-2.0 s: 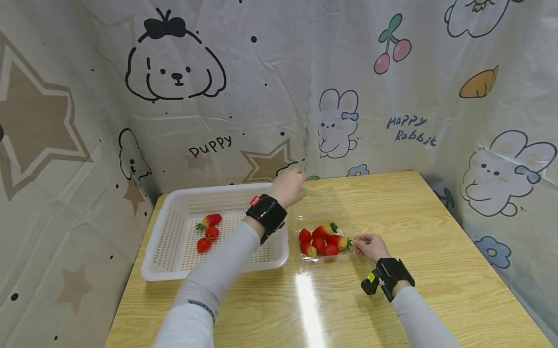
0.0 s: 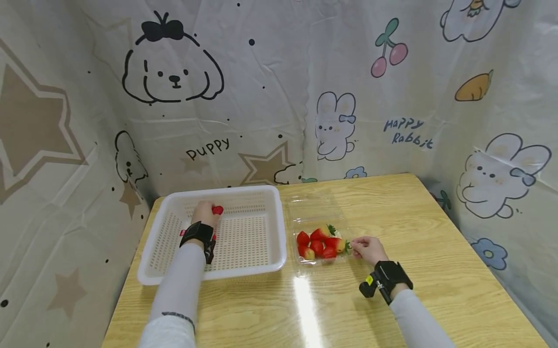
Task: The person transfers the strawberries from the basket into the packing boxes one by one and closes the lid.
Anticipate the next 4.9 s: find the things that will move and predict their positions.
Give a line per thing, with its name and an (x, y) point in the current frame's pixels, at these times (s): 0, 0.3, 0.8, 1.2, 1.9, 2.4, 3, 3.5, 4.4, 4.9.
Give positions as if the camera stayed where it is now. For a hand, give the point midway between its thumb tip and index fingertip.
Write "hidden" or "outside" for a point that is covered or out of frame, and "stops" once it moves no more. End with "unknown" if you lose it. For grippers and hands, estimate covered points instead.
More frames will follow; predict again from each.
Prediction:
large red strawberry with pale shoulder: (216, 210) (233, 184) (294, 176) (326, 199) (333, 240) (332, 241) (322, 240) stops
left hand: (215, 210) (232, 184) (291, 175) (320, 199) (321, 238) (321, 238) (308, 199) (247, 194) (208, 237) (214, 225)

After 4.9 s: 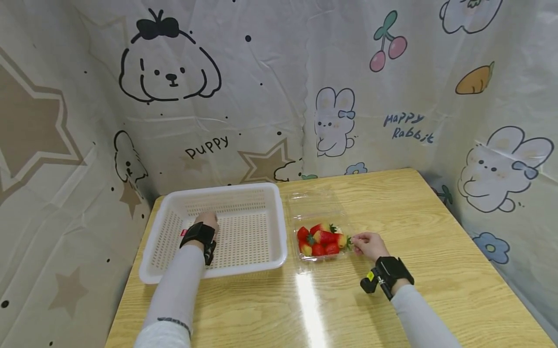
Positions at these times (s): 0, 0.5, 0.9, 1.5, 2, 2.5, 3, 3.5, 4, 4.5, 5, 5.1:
small red strawberry: hidden (244, 190) (293, 190) (327, 215) (332, 231) stops
left hand: (214, 223) (243, 191) (290, 191) (322, 215) (326, 229) (327, 231) (318, 204) (260, 189) (216, 217) (197, 249) (204, 244) (206, 242)

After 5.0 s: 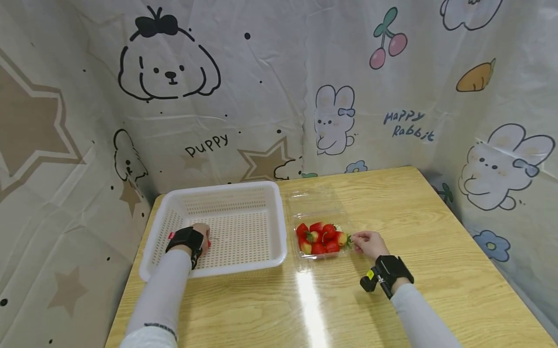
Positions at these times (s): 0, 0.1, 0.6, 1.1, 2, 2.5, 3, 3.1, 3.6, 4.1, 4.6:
round red strawberry: (208, 244) (209, 241) (241, 207) (291, 194) (318, 226) (319, 225) (319, 225) (316, 225) stops
left hand: (204, 243) (206, 241) (239, 211) (290, 194) (308, 220) (311, 224) (309, 222) (305, 221) (299, 227) (293, 234) (292, 235)

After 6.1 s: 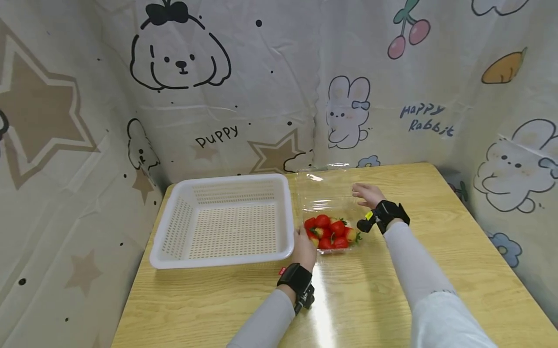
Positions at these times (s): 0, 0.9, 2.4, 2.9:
clear plastic box with hinged lid: (329, 215) (334, 222) (334, 232) hidden
right hand: (347, 185) (358, 192) (354, 236) unknown

